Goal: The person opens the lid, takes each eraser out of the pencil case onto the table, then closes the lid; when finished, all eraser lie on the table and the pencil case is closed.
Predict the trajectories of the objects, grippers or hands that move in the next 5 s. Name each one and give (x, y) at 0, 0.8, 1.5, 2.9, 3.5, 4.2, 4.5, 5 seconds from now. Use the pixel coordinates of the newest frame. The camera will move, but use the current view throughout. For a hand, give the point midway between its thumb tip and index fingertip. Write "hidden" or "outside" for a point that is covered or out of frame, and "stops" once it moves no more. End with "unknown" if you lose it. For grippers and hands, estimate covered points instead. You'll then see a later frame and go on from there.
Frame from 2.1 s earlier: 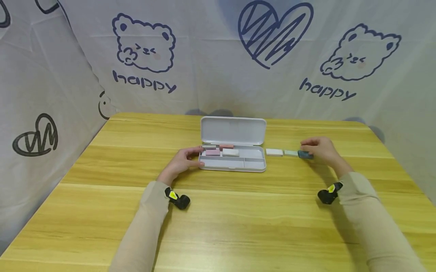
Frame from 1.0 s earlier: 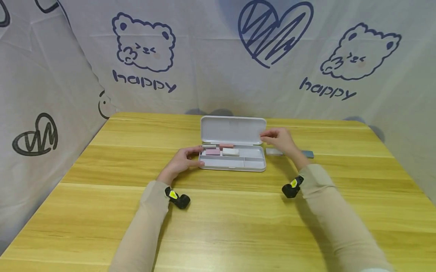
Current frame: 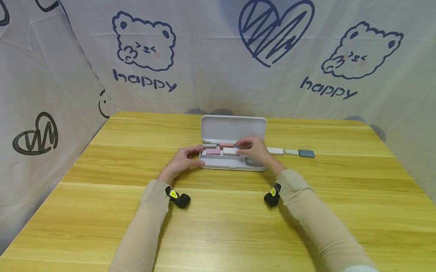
white eraser: (231, 151) (232, 151) (231, 151) (248, 145) (268, 145) (276, 155) stops
right hand: (235, 148) (234, 151) (234, 150) (251, 143) (269, 145) (277, 152) (277, 154) (278, 156)

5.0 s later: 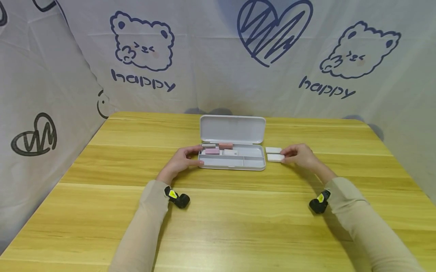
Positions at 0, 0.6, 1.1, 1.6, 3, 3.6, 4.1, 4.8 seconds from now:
right hand: (277, 156) (277, 155) (273, 149) (258, 148) (231, 144) (228, 147) (228, 147) (234, 142)

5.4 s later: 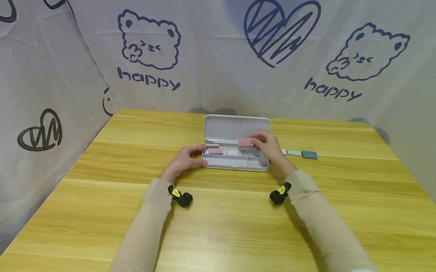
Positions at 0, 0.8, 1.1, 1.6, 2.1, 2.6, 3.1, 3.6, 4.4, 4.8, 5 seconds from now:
salmon pink eraser: (246, 142) (268, 143) (276, 144) (292, 149) (299, 156) (297, 158) stops
right hand: (248, 138) (269, 140) (277, 141) (292, 146) (299, 151) (297, 154) (296, 158) (296, 159) (289, 150) (275, 146) (269, 144)

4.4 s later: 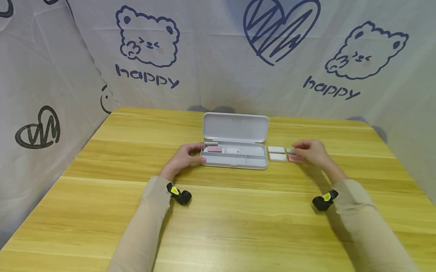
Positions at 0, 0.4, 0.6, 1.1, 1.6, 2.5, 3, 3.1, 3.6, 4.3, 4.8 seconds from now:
white eraser with small mark: (232, 150) (232, 150) (232, 150) (232, 150) (232, 150) (232, 150) (232, 150) (232, 150) (231, 150) (235, 148) (242, 149)
right hand: (287, 148) (274, 144) (268, 143) (251, 141) (238, 146) (236, 149) (235, 149) (235, 149) (233, 149) (236, 144) (244, 145)

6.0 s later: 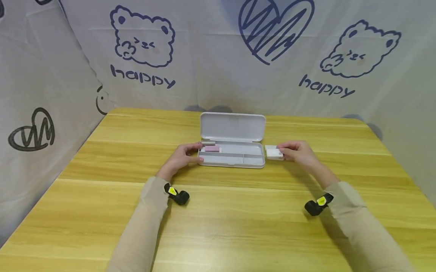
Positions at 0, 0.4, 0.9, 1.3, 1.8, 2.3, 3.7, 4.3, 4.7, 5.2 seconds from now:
white eraser with small mark: (275, 153) (295, 153) (309, 156) stops
right hand: (274, 148) (293, 149) (306, 152) (305, 153) (305, 155) (305, 156) (261, 142) (235, 143) (222, 145) (216, 147)

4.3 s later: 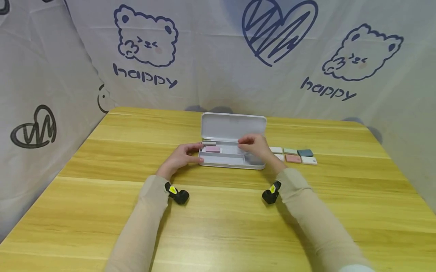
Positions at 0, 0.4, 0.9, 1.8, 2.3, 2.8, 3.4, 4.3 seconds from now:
lilac eraser: (213, 149) (213, 149) (213, 149) (214, 148) (218, 147) (231, 143) (252, 146) (275, 157)
right hand: (236, 144) (224, 145) (217, 147) (217, 147) (221, 144) (235, 142) (255, 145) (277, 155)

